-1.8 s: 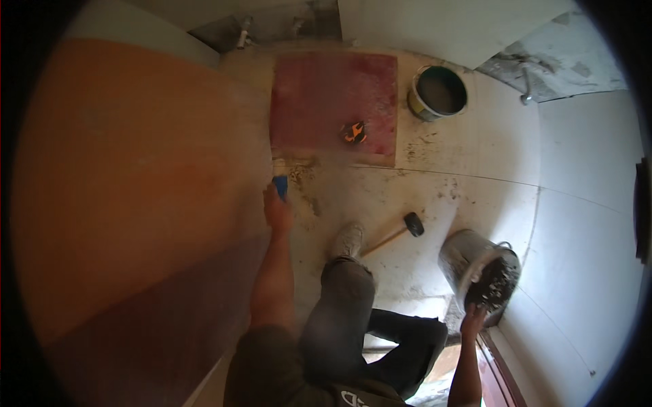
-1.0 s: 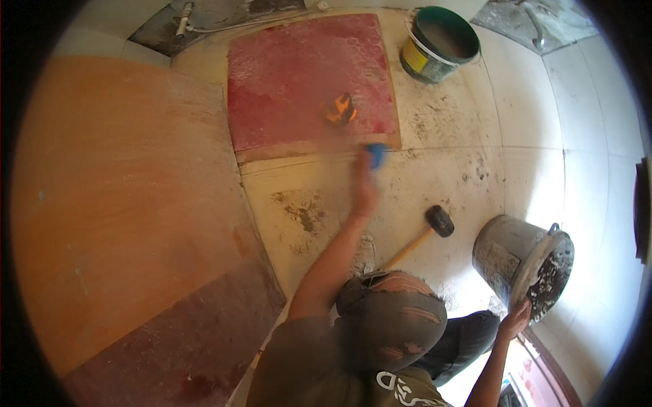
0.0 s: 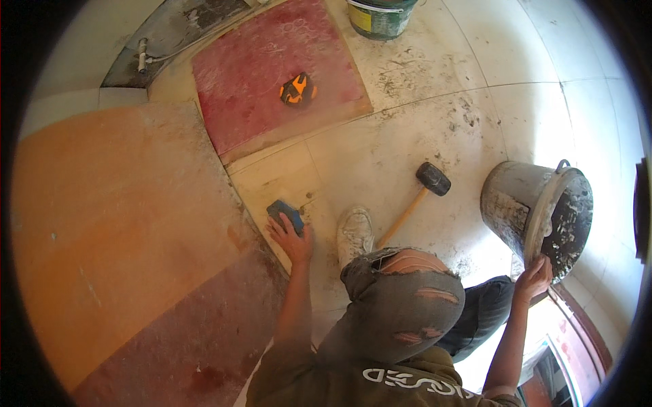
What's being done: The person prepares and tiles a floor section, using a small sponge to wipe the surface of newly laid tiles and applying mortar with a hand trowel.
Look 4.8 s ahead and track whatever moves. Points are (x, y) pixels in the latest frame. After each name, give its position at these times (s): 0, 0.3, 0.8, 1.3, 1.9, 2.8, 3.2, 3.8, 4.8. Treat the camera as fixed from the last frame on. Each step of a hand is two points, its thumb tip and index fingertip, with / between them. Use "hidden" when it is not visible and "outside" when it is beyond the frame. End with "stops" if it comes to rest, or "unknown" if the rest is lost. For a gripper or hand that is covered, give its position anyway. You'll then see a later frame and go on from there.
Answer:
small blue sponge: (286, 217) (316, 168) (298, 181) (297, 199) (306, 211) (320, 166) (330, 131) (413, 84) (440, 101)
left hand: (291, 228)/(275, 218) (322, 188)/(314, 168) (305, 199)/(301, 186) (302, 198)/(296, 190) (310, 214)/(304, 205) (326, 176)/(307, 164) (348, 140)/(334, 129) (412, 104)/(412, 87) (430, 114)/(436, 105)
right hand: (542, 256)/(537, 259) (540, 258)/(536, 262) (540, 257)/(535, 264) (540, 260)/(537, 263) (541, 257)/(537, 263) (538, 260)/(534, 268) (539, 261)/(534, 266) (531, 265)/(527, 269) (529, 258)/(527, 265)

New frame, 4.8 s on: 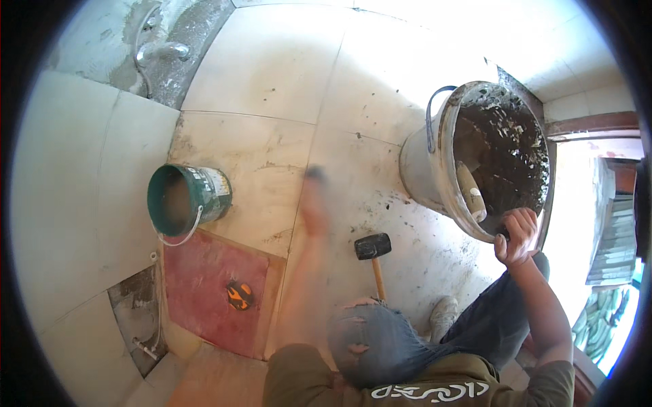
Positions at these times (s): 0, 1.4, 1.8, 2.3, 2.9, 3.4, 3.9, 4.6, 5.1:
small blue sponge: (315, 176) hidden hidden (187, 201) (231, 190) (338, 168) (523, 149) (450, 328) (463, 330)
left hand: (321, 195)/(317, 182) (194, 191)/(185, 179) (202, 179)/(199, 176) (194, 187)/(192, 180) (175, 179)/(175, 176) (240, 134)/(231, 125) (539, 152)/(533, 102) (513, 163)/(513, 124) (519, 180)/(516, 144)
right hand: (497, 233)/(506, 224) (494, 229)/(506, 226) (497, 235)/(512, 232) (491, 233)/(506, 230) (486, 230)/(501, 227) (474, 226)/(486, 220) (555, 222)/(538, 192) (450, 328)/(450, 328) (462, 333)/(463, 337)

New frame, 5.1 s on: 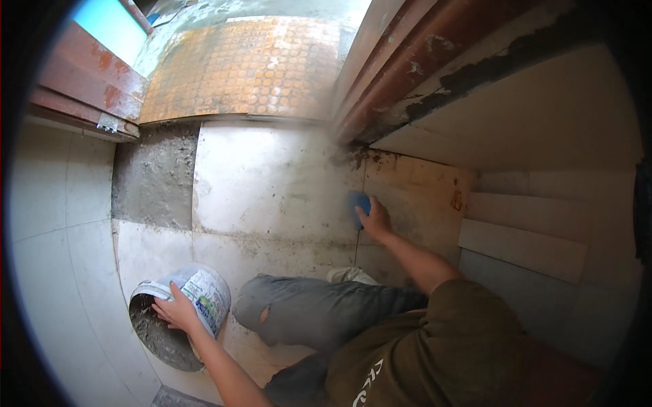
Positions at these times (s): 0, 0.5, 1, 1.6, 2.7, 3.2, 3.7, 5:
small blue sponge: (359, 205) (399, 173) (356, 165) (373, 146) (214, 141) (204, 156) (295, 138) (373, 179)
left hand: (171, 283)/(153, 296) (173, 284)/(157, 296) (170, 290)/(158, 302) (175, 282)/(163, 293) (176, 284)/(164, 292) (183, 273)/(169, 281) (179, 279)/(167, 288) (178, 283)/(167, 293)
right hand: (360, 209)/(371, 196) (396, 177)/(410, 170) (358, 169)/(367, 160) (366, 154)/(370, 153) (220, 154)/(225, 141) (224, 154)/(229, 141) (293, 145)/(300, 138) (359, 186)/(373, 176)

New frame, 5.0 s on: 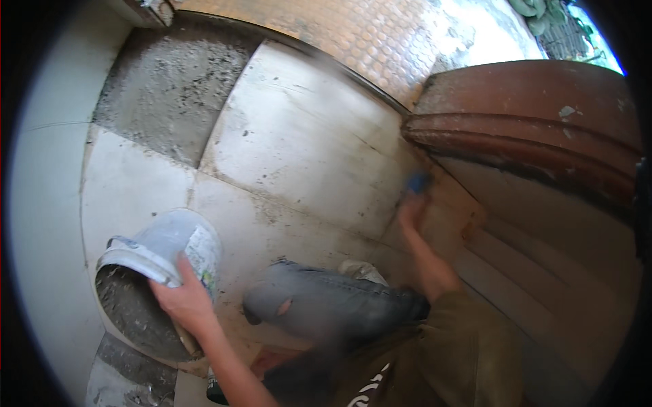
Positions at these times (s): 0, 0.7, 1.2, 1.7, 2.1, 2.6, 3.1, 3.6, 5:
small blue sponge: (418, 183) (459, 209) (455, 201) (440, 178) (443, 179) (426, 168) (418, 167) (448, 181) (433, 174)
left hand: (177, 255)/(154, 263) (166, 250)/(145, 256) (152, 242)/(137, 253) (141, 231)/(127, 243) (134, 234)/(123, 245) (128, 239)/(119, 240) (132, 235)/(125, 241) stops
right hand: (402, 185)/(416, 179) (446, 204)/(457, 209) (441, 195)/(443, 196) (436, 183)/(438, 183) (437, 184)/(438, 183) (436, 181)/(436, 182) (424, 175)/(432, 169) (432, 175)/(432, 178) (421, 169)/(427, 168)

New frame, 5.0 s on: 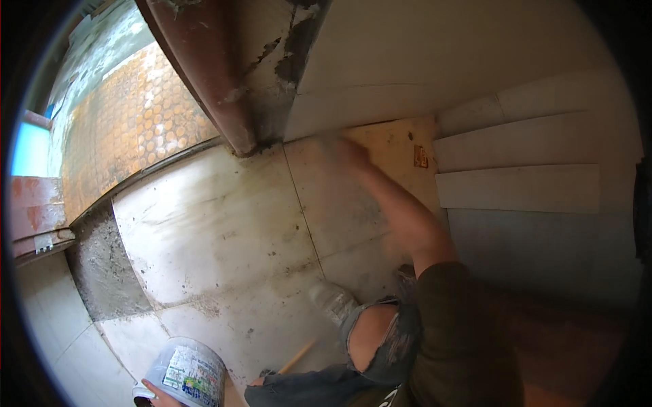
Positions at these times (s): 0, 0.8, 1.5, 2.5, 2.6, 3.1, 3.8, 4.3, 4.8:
small blue sponge: (331, 144) (310, 151) (361, 145) (303, 211) (383, 187) (422, 201) (247, 178) (295, 148) (261, 167)
left hand: (141, 379)/(151, 387) (140, 376)/(148, 385) (136, 361)/(146, 374) (133, 365)/(142, 376) (132, 363)/(141, 374) (132, 365)/(141, 374) (142, 383)/(150, 390) stops
right hand: (314, 154)/(322, 145) (311, 161)/(314, 155) (380, 148)/(383, 142) (318, 217)/(320, 205) (368, 208)/(372, 198) (403, 207)/(406, 203) (267, 192)/(269, 185) (272, 174)/(277, 160) (263, 171)/(268, 158)

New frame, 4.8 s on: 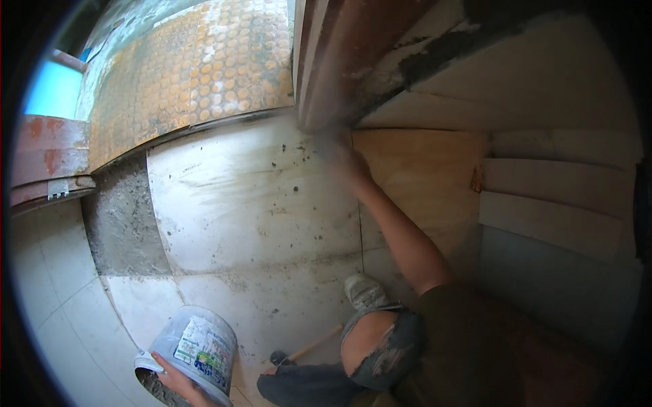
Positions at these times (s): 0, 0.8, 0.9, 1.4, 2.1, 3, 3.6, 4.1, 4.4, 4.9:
small blue sponge: (329, 146) (292, 155) (172, 187) (260, 217) (153, 180) (355, 250) (232, 279) (169, 228) (275, 311) (251, 313)
left hand: (151, 350)/(159, 353) (158, 350)/(160, 355) (160, 344)/(164, 349) (161, 343)/(162, 351) (157, 339)/(160, 354) (168, 340)/(170, 359) (168, 345)/(172, 364) (162, 340)/(164, 354) (164, 344)/(165, 360) (163, 346)/(165, 361)
right hand: (332, 150)/(337, 138) (286, 172)/(290, 166) (183, 198)/(172, 182) (265, 233)/(262, 218) (168, 191)/(170, 184) (370, 240)/(352, 250) (244, 276)/(234, 277) (190, 234)/(172, 234) (273, 307)/(267, 301) (248, 300)/(242, 304)

